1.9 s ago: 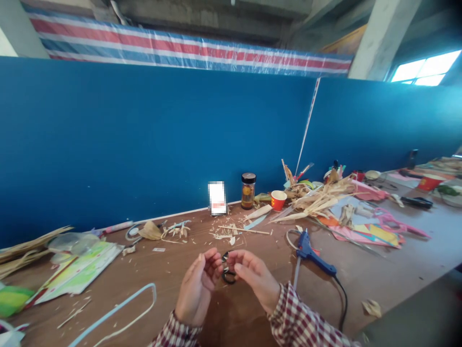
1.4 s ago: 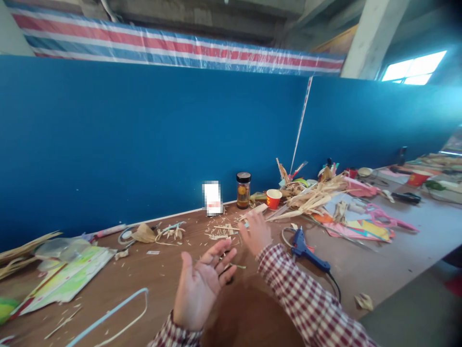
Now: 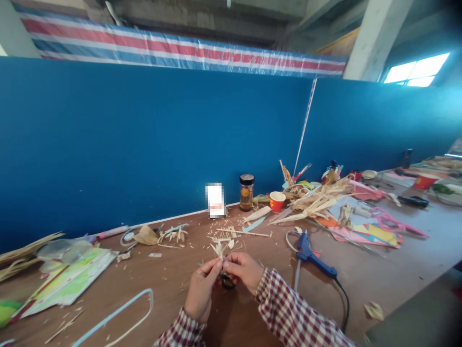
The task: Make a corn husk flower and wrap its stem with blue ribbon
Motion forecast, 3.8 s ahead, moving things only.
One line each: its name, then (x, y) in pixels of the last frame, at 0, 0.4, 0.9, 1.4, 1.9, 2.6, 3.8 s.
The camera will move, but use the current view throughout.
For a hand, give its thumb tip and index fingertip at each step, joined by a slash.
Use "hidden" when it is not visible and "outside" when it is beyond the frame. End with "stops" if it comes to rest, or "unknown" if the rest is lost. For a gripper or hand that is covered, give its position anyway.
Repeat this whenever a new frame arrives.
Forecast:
corn husk flower: (219, 251) (212, 253) (216, 256) (214, 254) (207, 253) (205, 252) (211, 251)
light blue ribbon: (253, 225) (253, 225) (250, 227) (263, 207) (256, 213) (239, 252) (218, 257)
flat pale corn husk strip: (258, 214) (258, 214) (258, 214) (252, 221) (252, 230) stops
left hand: (223, 262)/(226, 258) (217, 263)/(219, 266) (221, 269)/(223, 272) (219, 266)/(222, 267) (211, 263)/(212, 263) (209, 260)/(211, 261) (213, 261)/(214, 259)
right hand: (222, 263)/(226, 269) (220, 268)/(222, 270) (259, 222)/(255, 223) (269, 205)/(265, 205) (250, 211)/(247, 206) (232, 236)/(230, 248) (222, 256)/(222, 260)

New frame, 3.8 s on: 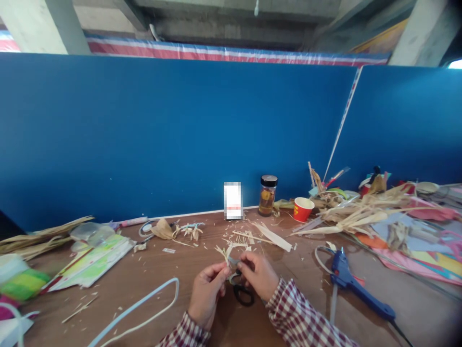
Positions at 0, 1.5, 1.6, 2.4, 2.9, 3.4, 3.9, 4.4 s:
light blue ribbon: (235, 263) (240, 266) (240, 266) (235, 265) (234, 265) (254, 250) (251, 244) (251, 244)
left hand: (229, 268)/(229, 265) (230, 267)/(231, 269) (230, 268)/(231, 268) (233, 270)/(226, 258) (232, 269)/(226, 257) (232, 270)/(230, 265) (232, 269)/(235, 271) (236, 271)/(237, 277)
right hand: (239, 263)/(238, 268) (239, 263)/(236, 268) (239, 264)/(236, 268) (238, 262)/(236, 266) (240, 261)/(237, 267) (253, 254)/(253, 241) (234, 265)/(230, 266) (234, 267)/(236, 271)

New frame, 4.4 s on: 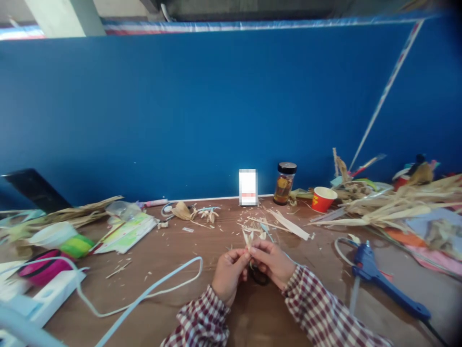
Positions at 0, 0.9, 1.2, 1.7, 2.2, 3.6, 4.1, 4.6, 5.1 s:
blue hot glue gun: (374, 271) (374, 271) (374, 271) (374, 271) (374, 271) (374, 271) (374, 271) (374, 271) (412, 252)
left hand: (252, 251)/(253, 258) (254, 251)/(260, 258) (255, 254)/(259, 260) (255, 263)/(255, 261) (251, 253)/(254, 255) (248, 251)/(251, 254) (249, 251)/(247, 248) stops

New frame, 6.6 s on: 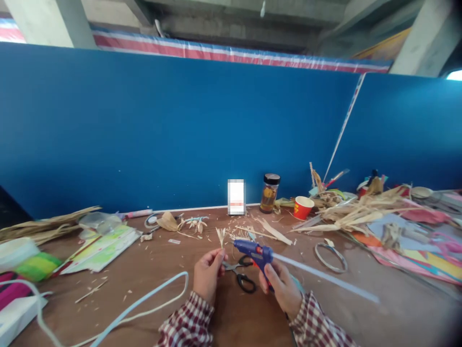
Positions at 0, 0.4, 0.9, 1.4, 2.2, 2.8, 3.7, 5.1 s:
right hand: (265, 264)/(259, 274) (261, 271)/(260, 288) (261, 271)/(260, 286) (261, 271)/(260, 286) (261, 269)/(262, 287) (262, 270)/(261, 287) (263, 268)/(256, 276) (262, 268)/(256, 278)

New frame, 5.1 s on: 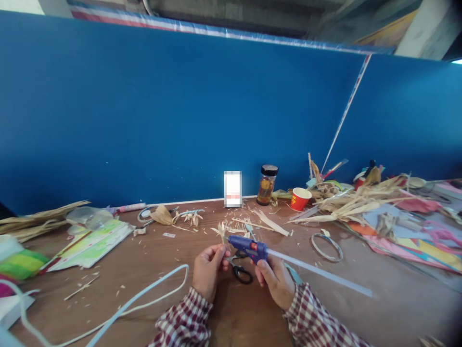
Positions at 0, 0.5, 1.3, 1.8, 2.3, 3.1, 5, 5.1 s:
corn husk flower: (222, 232) (221, 231) (222, 232) (221, 232) (223, 232) (222, 232) (235, 237) (235, 237)
light blue ribbon: (295, 276) (295, 276) (295, 276) (295, 276) (295, 276) (251, 230) (242, 253) (242, 253)
blue hot glue gun: (252, 249) (250, 250) (251, 250) (268, 242) (348, 259) (353, 264) stops
left hand: (226, 246)/(227, 249) (225, 246)/(225, 248) (225, 247)/(224, 247) (225, 247)/(223, 247) (226, 249)/(223, 248) (226, 247)/(225, 246) (235, 255)/(232, 244) (235, 255)/(232, 244)
right hand: (259, 259)/(252, 268) (258, 259)/(252, 268) (258, 259)/(253, 270) (278, 260)/(277, 244) (363, 275)/(357, 262) (254, 235)/(255, 235) (240, 245)/(239, 249) (239, 245)/(240, 249)

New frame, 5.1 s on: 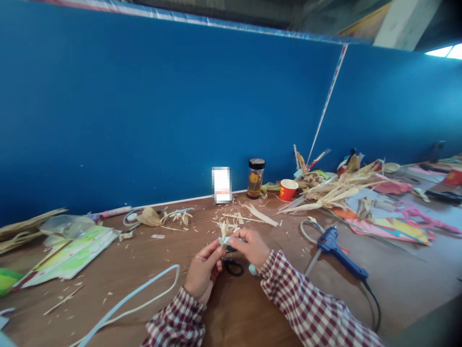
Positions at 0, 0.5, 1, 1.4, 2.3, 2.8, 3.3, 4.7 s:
corn husk flower: (224, 232) (224, 233) (226, 234) (226, 235) (231, 239) (226, 242) (226, 241) (223, 240)
light blue ribbon: (232, 247) (227, 243) (226, 246) (227, 247) (242, 264) (244, 268) stops
left hand: (225, 249)/(221, 239) (224, 248)/(221, 240) (222, 250)/(221, 241) (221, 252)/(223, 243) (226, 255)/(218, 238) (225, 250)/(227, 250) stops
right hand: (228, 240)/(229, 244) (228, 241)/(226, 246) (225, 244)/(224, 248) (225, 243)/(225, 247) (230, 239)/(230, 231) (227, 242)/(229, 239) (227, 244)/(228, 241) (226, 246)/(226, 246)

